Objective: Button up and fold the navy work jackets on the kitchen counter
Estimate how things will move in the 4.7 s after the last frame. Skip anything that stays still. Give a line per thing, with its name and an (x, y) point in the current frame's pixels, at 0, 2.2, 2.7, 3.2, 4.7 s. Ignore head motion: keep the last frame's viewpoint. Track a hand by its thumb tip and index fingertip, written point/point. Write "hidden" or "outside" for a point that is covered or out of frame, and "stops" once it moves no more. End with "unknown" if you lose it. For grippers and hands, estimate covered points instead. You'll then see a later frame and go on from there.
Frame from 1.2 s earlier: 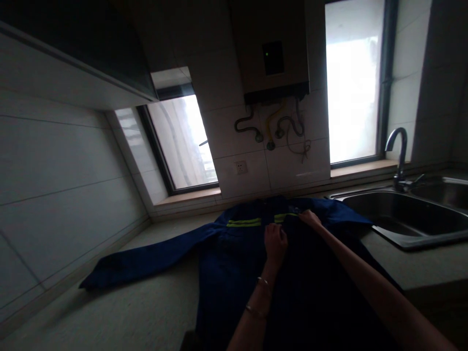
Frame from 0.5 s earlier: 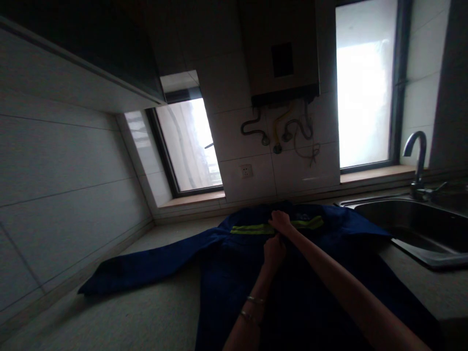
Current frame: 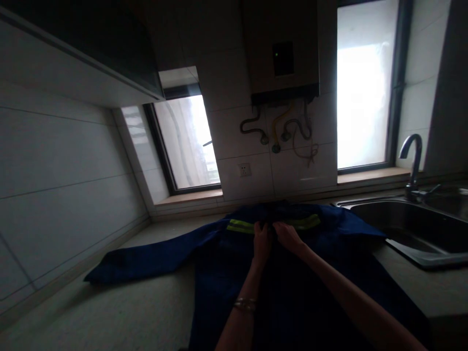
navy work jacket with reflective stripes: (279, 269) (293, 298) (291, 298) (291, 305) (300, 317)
left hand: (268, 230)/(268, 222) (291, 276)/(280, 289) (290, 267)/(273, 276) (289, 261)/(283, 276) outside

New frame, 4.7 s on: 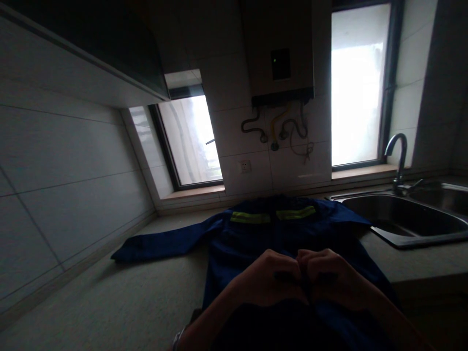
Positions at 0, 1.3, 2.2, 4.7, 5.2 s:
navy work jacket with reflective stripes: (287, 263) (282, 266) (284, 267) (282, 257) (280, 253)
left hand: (310, 304)/(297, 297) (271, 278)/(271, 280) (285, 250)/(287, 250) (268, 192)/(269, 194) unknown
right hand: (306, 298)/(320, 298) (281, 274)/(288, 282) (295, 226)/(297, 238) (276, 200)/(281, 202) (271, 196)/(272, 190)

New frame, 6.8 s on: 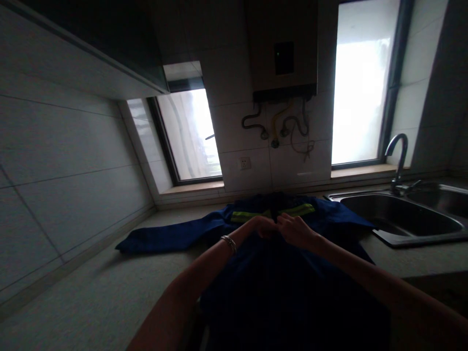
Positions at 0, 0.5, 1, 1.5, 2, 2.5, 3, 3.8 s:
right hand: (284, 229)/(280, 230) (290, 296)/(285, 294) (308, 250)/(312, 260) (304, 227)/(307, 235) (298, 249)/(301, 258) (294, 248)/(296, 255) (299, 235)/(300, 241) (305, 247)/(298, 242)

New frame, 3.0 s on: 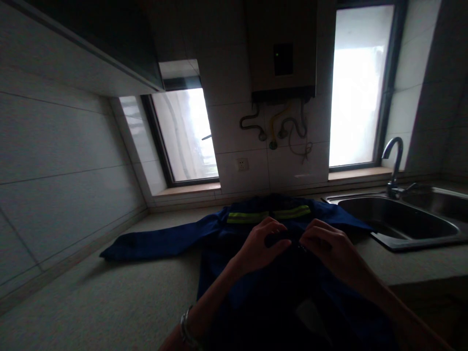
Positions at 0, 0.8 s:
left hand: (294, 247)/(290, 234) (291, 251)/(293, 248)
right hand: (302, 241)/(303, 248) (308, 254)/(301, 249)

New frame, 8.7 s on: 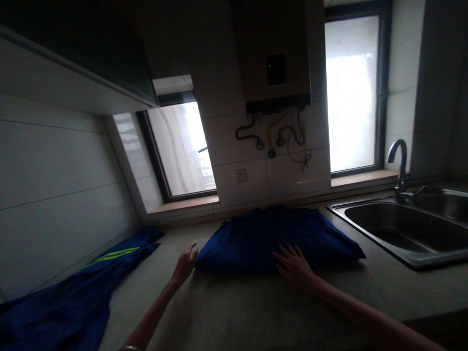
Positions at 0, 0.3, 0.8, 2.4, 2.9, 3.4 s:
navy work jacket with reflective stripes: (276, 242) (276, 242) (275, 241) hidden hidden (284, 283)
left hand: (196, 250)/(196, 244) (225, 257)/(227, 248) (224, 259)/(228, 249) (198, 244)/(200, 238) (200, 246)/(204, 243) (231, 259)/(232, 250)
right hand: (278, 266)/(273, 253) (279, 266)/(273, 252) (298, 234)/(295, 227) unknown

